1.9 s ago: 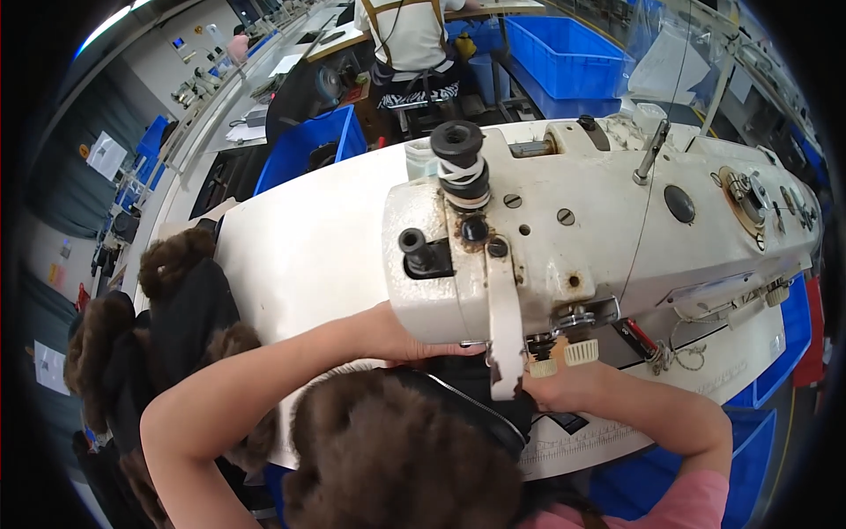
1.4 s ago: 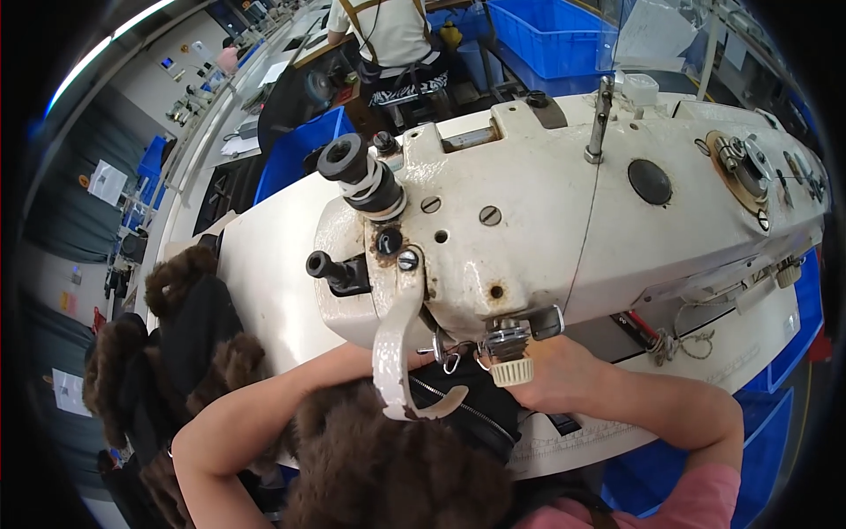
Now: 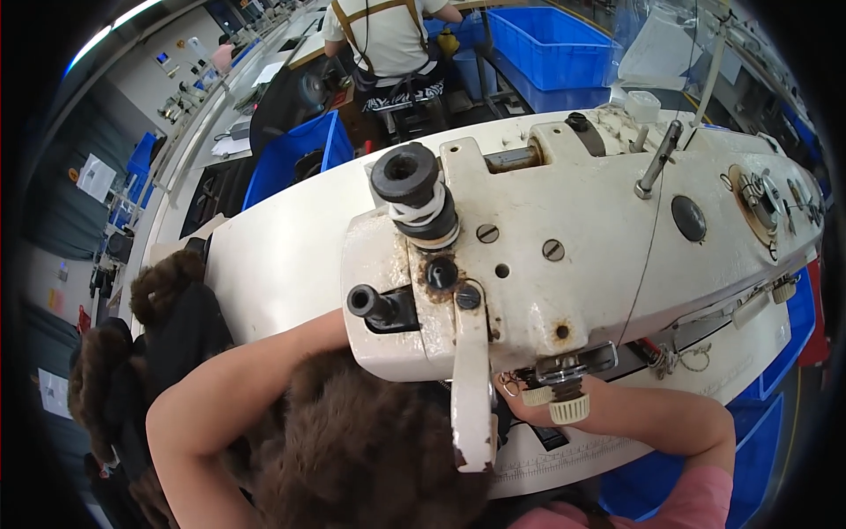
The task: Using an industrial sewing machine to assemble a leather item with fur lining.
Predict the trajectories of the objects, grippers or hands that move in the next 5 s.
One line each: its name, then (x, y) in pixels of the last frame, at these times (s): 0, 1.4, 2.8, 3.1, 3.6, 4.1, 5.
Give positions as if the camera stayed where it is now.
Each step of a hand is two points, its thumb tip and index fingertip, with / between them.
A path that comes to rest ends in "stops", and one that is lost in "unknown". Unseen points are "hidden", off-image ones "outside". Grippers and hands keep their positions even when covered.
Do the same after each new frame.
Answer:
brown fur bag with black zippered lining: (377, 443) (408, 512) (380, 479) (386, 514) (341, 528) (361, 517) (387, 479)
left hand: (462, 336)/(477, 314) (409, 476)/(391, 464) (342, 410)/(305, 365) (332, 512)/(358, 481) (242, 481)/(271, 468) (294, 448)/(322, 402) (311, 483)/(340, 415)
right hand: (500, 405)/(501, 393) (449, 451)/(447, 446) (389, 476)/(397, 412) (413, 480)/(417, 430) (407, 520)/(406, 487) outside/(427, 523) (462, 464)/(467, 452)

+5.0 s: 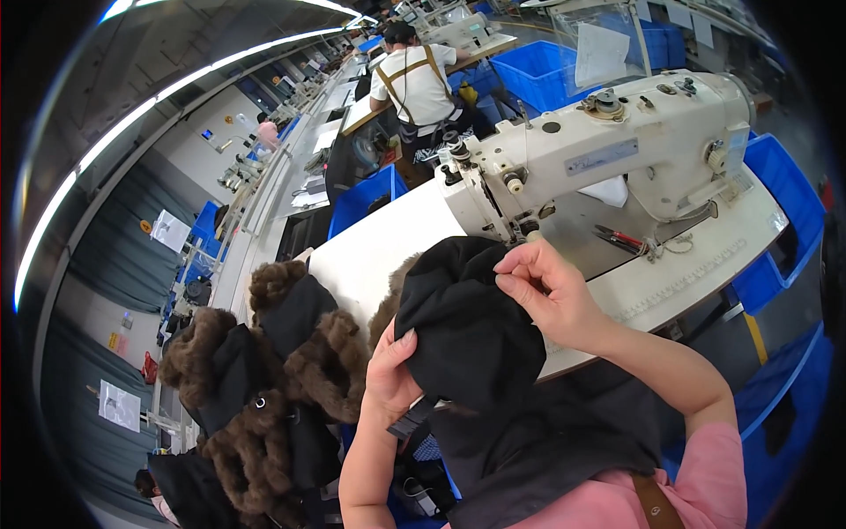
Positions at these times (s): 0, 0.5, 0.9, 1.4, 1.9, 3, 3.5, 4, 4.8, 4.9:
brown fur bag with black zippered lining: (463, 321) (485, 324) (491, 335) (470, 344) (466, 339) (492, 327) (462, 336) (457, 343) (457, 350) (452, 349)
left hand: (411, 337)/(431, 299) (394, 360)/(450, 315) (442, 326)/(455, 316) (408, 313)/(430, 302) (400, 314)/(417, 300) (412, 305)/(401, 280) (430, 278)/(428, 255) (407, 304)/(415, 298) (384, 308)/(376, 298) (365, 304)/(357, 295)
right hand: (504, 285)/(504, 275) (563, 244)/(566, 234) (538, 303)/(541, 271) (518, 396)/(541, 389) (537, 359)/(528, 325) (590, 311)/(601, 281) (470, 342)/(477, 294) (476, 346)/(485, 324) (474, 332)/(474, 308) (476, 332)/(472, 303)

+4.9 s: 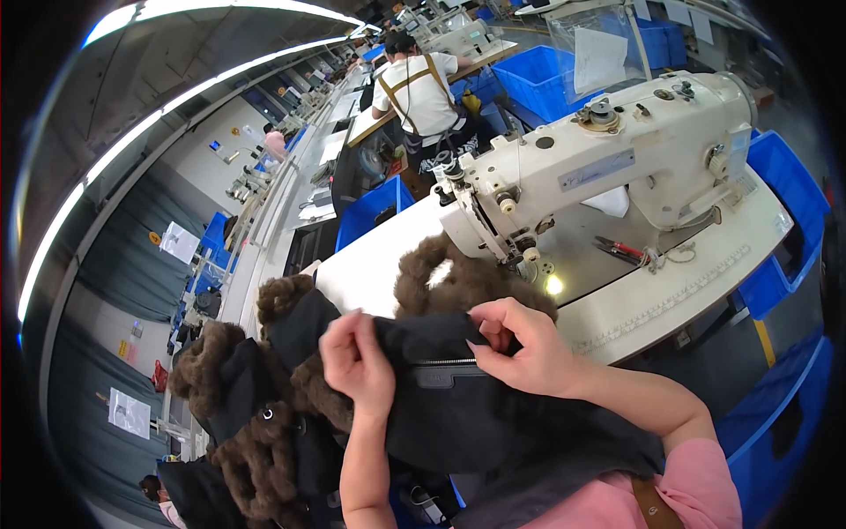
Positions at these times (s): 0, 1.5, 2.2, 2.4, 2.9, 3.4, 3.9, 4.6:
brown fur bag with black zippered lining: (452, 364) (447, 367) (455, 378) (457, 379) (456, 370) (461, 371) (465, 375) (469, 379)
left hand: (368, 319)/(360, 310) (421, 359)/(414, 367) (417, 352)/(390, 327) (415, 352)/(403, 338) (413, 338)/(407, 332) (419, 341)/(405, 312) (417, 351)/(406, 335) (427, 358)/(413, 340)
right hand: (475, 346)/(472, 319) (462, 352)/(449, 328) (439, 333)/(420, 319) (441, 337)/(422, 325) (455, 328)/(425, 310) (443, 329)/(419, 320) (436, 337)/(418, 326) (428, 346)/(419, 340)

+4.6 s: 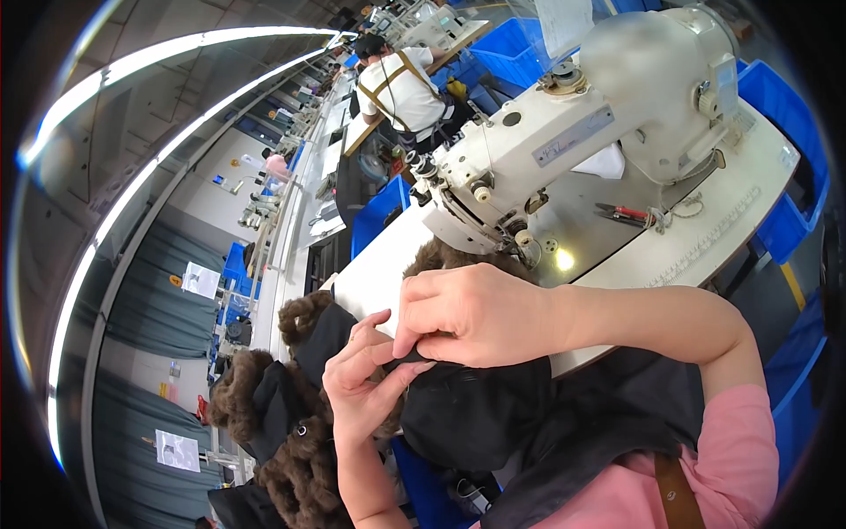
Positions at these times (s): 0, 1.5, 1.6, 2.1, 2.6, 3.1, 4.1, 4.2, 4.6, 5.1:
brown fur bag with black zippered lining: (469, 378) (464, 371) (460, 370) (452, 384) (448, 389) (460, 377) (450, 390) (451, 393) (447, 400) (486, 433)
left hand: (429, 362)/(410, 347) (411, 433)/(415, 421) (408, 423)/(418, 411) (402, 382)/(404, 348) (409, 342)/(399, 333) (439, 365)/(421, 343) (423, 344)/(425, 335) (422, 338)/(428, 332) (408, 396)/(418, 396) (500, 311)/(506, 310)
right hand: (421, 353)/(410, 348) (471, 387)/(471, 376) (469, 389)/(470, 376) (436, 385)/(434, 371) (441, 361)/(445, 351) (470, 335)/(469, 323) (472, 371)/(455, 353) (474, 377)/(457, 363) (466, 428)/(458, 413) (505, 361)/(523, 386)

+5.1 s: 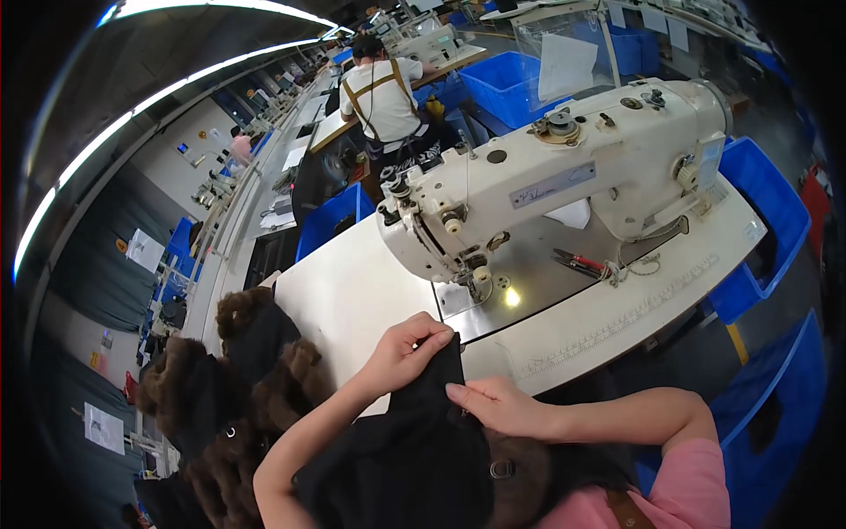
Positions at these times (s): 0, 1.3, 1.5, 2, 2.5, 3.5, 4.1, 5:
brown fur bag with black zippered lining: (423, 456) (436, 402) (434, 401) (457, 388) (449, 389) (448, 395) (447, 401) (446, 386)
left hand: (448, 337)/(453, 337) (416, 316)/(411, 294) (387, 307)/(386, 280) (473, 329)/(453, 327) (469, 334)/(468, 321) (455, 331)/(443, 321) (448, 341)/(444, 329) (468, 321)/(466, 319)
right hand: (449, 389)/(464, 415) (484, 346)/(473, 330) (475, 345)/(467, 331) (496, 337)/(483, 326) (493, 342)/(492, 334) (515, 365)/(495, 353) (508, 361)/(488, 344) (520, 353)/(494, 334)

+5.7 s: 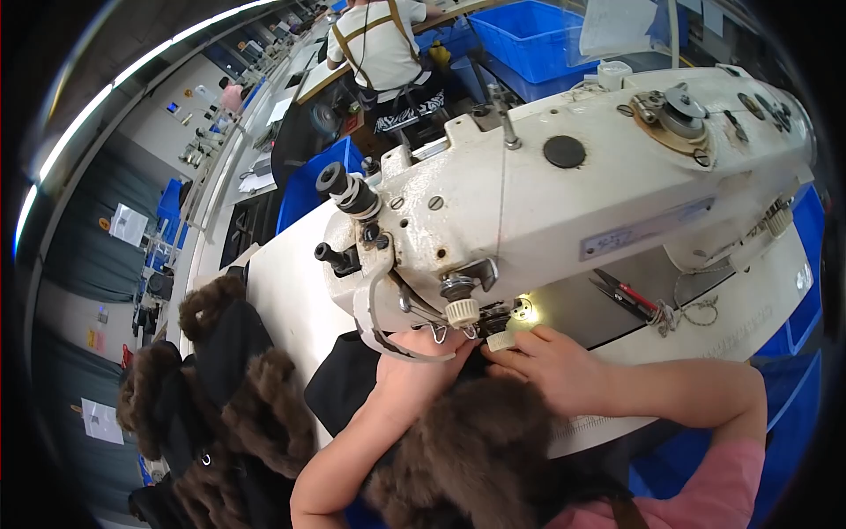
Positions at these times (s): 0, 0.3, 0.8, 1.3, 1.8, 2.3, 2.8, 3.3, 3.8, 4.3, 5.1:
brown fur bag with black zippered lining: (439, 434) (434, 453) (367, 437) (386, 428) (432, 395) (466, 386) (482, 386) (456, 387) (475, 371) (522, 393) (399, 417)
left hand: (472, 344)/(460, 338) (473, 420)/(479, 375) (432, 359)/(423, 347) (430, 340)/(421, 345) (470, 327)/(469, 332) (416, 337)/(430, 333) (421, 357)/(434, 347) (416, 338)/(421, 325) (404, 342)/(403, 335) (416, 337)/(420, 326) (417, 356)/(435, 338)
right hand: (516, 383)/(501, 367) (501, 412)/(489, 389) (452, 492)/(448, 451) (447, 372)/(438, 352) (448, 349)/(420, 355) (442, 347)/(437, 342) (464, 355)/(450, 336) (471, 382)/(458, 347) (476, 367)/(463, 346) (495, 381)/(477, 359) (442, 392)/(449, 338)

